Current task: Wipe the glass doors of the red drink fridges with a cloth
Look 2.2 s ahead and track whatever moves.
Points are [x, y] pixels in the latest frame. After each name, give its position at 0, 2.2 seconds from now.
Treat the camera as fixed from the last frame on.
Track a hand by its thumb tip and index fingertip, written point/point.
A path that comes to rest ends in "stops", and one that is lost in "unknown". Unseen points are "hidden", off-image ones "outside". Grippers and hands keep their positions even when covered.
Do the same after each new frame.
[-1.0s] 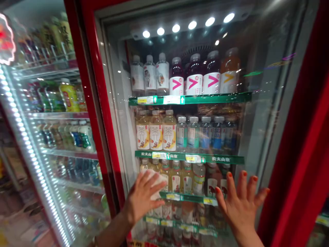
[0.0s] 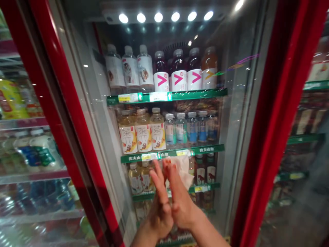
white wiping cloth: [180, 172] [218, 141]
left hand: [166, 209]/[153, 181] [145, 186]/[136, 175]
right hand: [170, 227]/[171, 178] [200, 154]/[213, 137]

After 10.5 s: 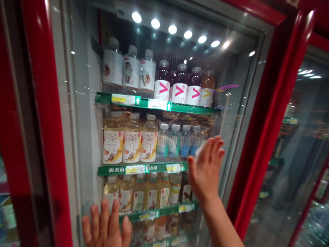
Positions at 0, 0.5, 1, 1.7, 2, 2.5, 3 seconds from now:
white wiping cloth: [202, 150] [211, 135] [210, 136] [128, 108] [188, 106] [219, 152] [204, 187]
right hand: [182, 159]/[203, 141] [188, 145]/[212, 127] [188, 144]/[213, 126] [117, 124]/[134, 90] [163, 118]/[181, 92] [202, 163]/[220, 147] [191, 201]/[205, 187]

